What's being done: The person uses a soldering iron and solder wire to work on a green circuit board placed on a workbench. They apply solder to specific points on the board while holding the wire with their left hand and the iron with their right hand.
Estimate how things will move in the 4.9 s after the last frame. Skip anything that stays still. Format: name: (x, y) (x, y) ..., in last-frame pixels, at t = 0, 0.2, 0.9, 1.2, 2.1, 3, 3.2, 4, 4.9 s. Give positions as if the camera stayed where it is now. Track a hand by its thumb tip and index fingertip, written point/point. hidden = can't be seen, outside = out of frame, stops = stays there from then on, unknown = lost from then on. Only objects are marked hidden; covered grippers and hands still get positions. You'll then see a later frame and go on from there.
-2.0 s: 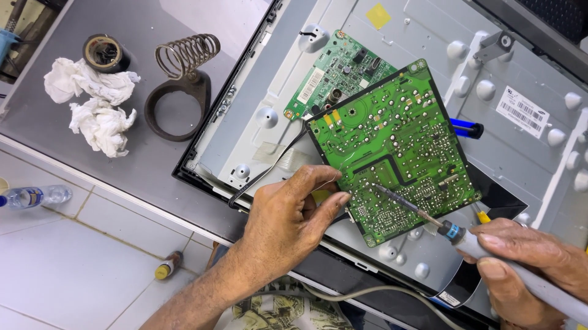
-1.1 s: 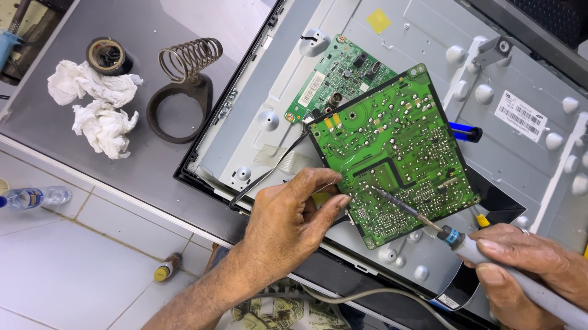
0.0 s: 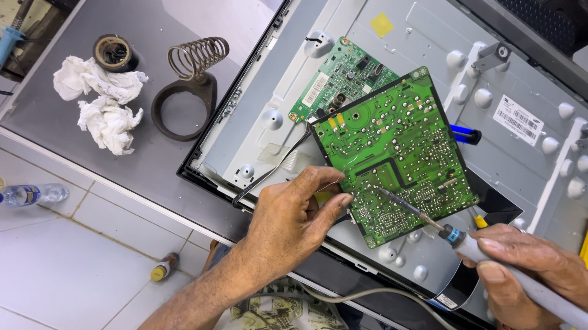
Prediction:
grey-handled soldering iron: (469, 247) (467, 247) (469, 252) (465, 252) (461, 257) (460, 256) (460, 256) stops
thin silver solder wire: (333, 182) (333, 183) (332, 183) (333, 183) (332, 183) (333, 184) (333, 183) (334, 184) (352, 206)
left hand: (348, 199)/(341, 182) (347, 198)/(341, 182) (348, 199)/(340, 182) (348, 199)/(340, 181) (349, 200)/(341, 181) (347, 200)/(340, 182) (348, 199)/(340, 182) (351, 201)/(343, 180) (348, 213)/(345, 218)
right hand: (484, 261)/(485, 242) (483, 259)/(484, 240) (487, 264)/(484, 246) (481, 262)/(481, 245) (472, 272)/(474, 246) (470, 273)/(473, 245) (471, 272)/(471, 245) (465, 274)/(470, 250) (466, 276)/(472, 250)

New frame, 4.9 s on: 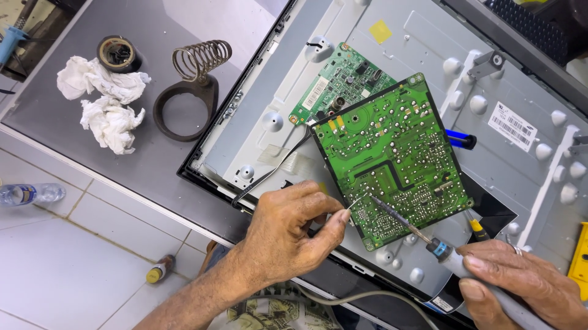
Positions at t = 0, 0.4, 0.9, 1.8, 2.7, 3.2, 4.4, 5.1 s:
thin silver solder wire: (350, 206) (352, 206) (353, 206) (352, 208) (351, 207) (350, 208) (342, 192) (342, 192)
left hand: (346, 213)/(343, 219) (349, 214)/(344, 219) (350, 213)/(344, 219) (350, 214)/(345, 218) (349, 215)/(344, 217) (348, 216)/(344, 218) (343, 195)/(321, 203) (342, 195)/(321, 203)

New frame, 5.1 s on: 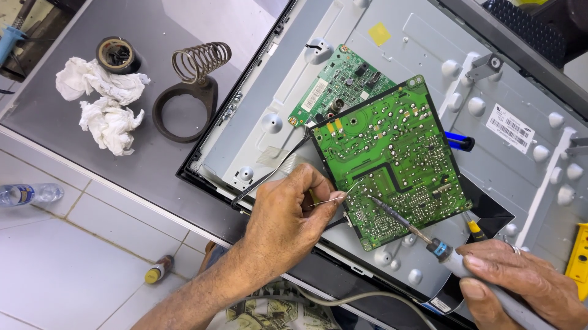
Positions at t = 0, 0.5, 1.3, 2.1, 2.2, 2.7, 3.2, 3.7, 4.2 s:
grey-handled soldering iron: (455, 262) (462, 265) (495, 261) (495, 246) (496, 247) (488, 243) (473, 248) (452, 248) (438, 243)
thin silver solder wire: (342, 194) (342, 196) (339, 195) (345, 195) (343, 194) (339, 195) (336, 189) (332, 188) (326, 186)
left hand: (342, 197)/(321, 205) (343, 198)/(322, 204) (341, 198)/(321, 204) (345, 197)/(324, 207) (344, 196)/(323, 206) (342, 197)/(325, 202) (337, 193)/(321, 195) (332, 190)/(322, 175) (329, 193)/(322, 190)
right hand: (465, 275)/(469, 253) (473, 279)/(476, 255) (523, 288)/(518, 257) (516, 267)/(510, 243) (517, 271)/(511, 240) (514, 257)/(512, 235) (495, 260)/(488, 240) (466, 267)/(469, 237) (450, 257)/(452, 231)

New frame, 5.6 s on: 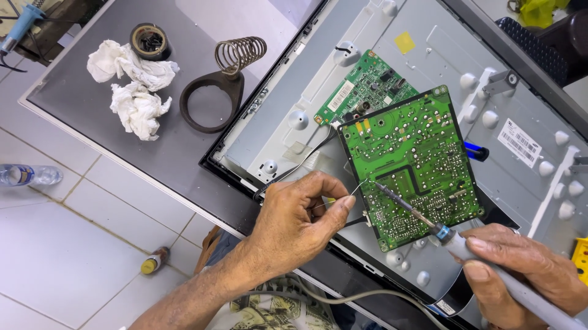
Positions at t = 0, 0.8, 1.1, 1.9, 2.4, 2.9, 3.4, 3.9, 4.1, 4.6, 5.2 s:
grey-handled soldering iron: (459, 247) (515, 257) (501, 265) (474, 267) (465, 259) stops
thin silver solder wire: (353, 193) (353, 193) (358, 205) (354, 213) stops
left hand: (350, 201)/(344, 206) (353, 201)/(348, 202) (357, 212)/(351, 216) (352, 218)/(347, 222) stops
right hand: (471, 259)/(476, 238) (543, 279)/(534, 257) (535, 281)/(523, 260) (491, 279)/(487, 260) (483, 273)/(481, 252) (481, 273)/(478, 252) (482, 273)/(479, 251) (483, 271)/(479, 251) (482, 270)/(478, 249) (483, 269)/(477, 248) (478, 272)/(476, 250)

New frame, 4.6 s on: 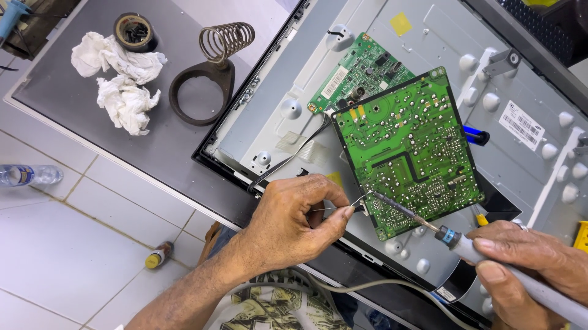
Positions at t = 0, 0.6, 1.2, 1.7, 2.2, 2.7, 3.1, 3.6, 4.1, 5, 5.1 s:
grey-handled soldering iron: (466, 248) (464, 249) (464, 248) (464, 249) (465, 247) (485, 255) (549, 270) outside (566, 255) (526, 236) (524, 236)
thin silver solder wire: (352, 204) (352, 204) (352, 205) (352, 204) (352, 203) (354, 201) (362, 201) (356, 195) (431, 163) (427, 170) (424, 170)
left hand: (349, 210)/(345, 213) (350, 210)/(345, 214) (349, 211)/(344, 214) (349, 210)/(344, 213) (349, 209)/(344, 213) (352, 208)/(349, 210) (361, 211)/(354, 212) (348, 205)/(349, 209) (426, 175)/(418, 172) (421, 173)/(414, 171) (419, 174)/(415, 172)
right hand: (484, 258)/(479, 237) (479, 261)/(478, 238) (482, 258)/(478, 237) (481, 258)/(479, 238) (481, 259)/(479, 236) (505, 267)/(503, 249) (574, 291)/(566, 267) outside outside (543, 245)/(543, 228) (542, 243)/(542, 227)

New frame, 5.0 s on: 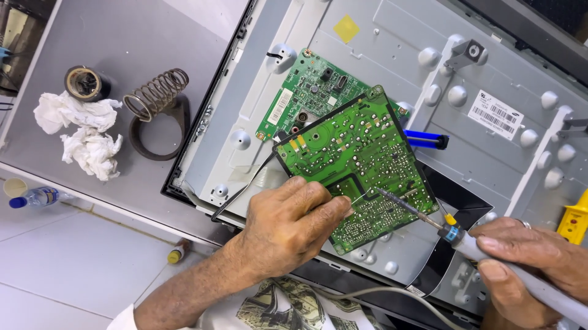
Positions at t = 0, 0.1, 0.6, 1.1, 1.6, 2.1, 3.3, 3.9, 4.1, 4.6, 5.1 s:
thin silver solder wire: (356, 200) (354, 199) (355, 200) (355, 200) (356, 200) (355, 199) (357, 200) (357, 199) (357, 200) (348, 211) (334, 212)
left hand: (350, 204)/(343, 202) (350, 203)/(345, 202) (349, 205)/(344, 202) (349, 204)/(344, 202) (347, 203)/(344, 202) (348, 204)/(344, 203) (350, 205)/(345, 203) (350, 205)/(346, 203) (350, 205)/(346, 203) (338, 222)/(338, 212) (324, 223)/(323, 213)

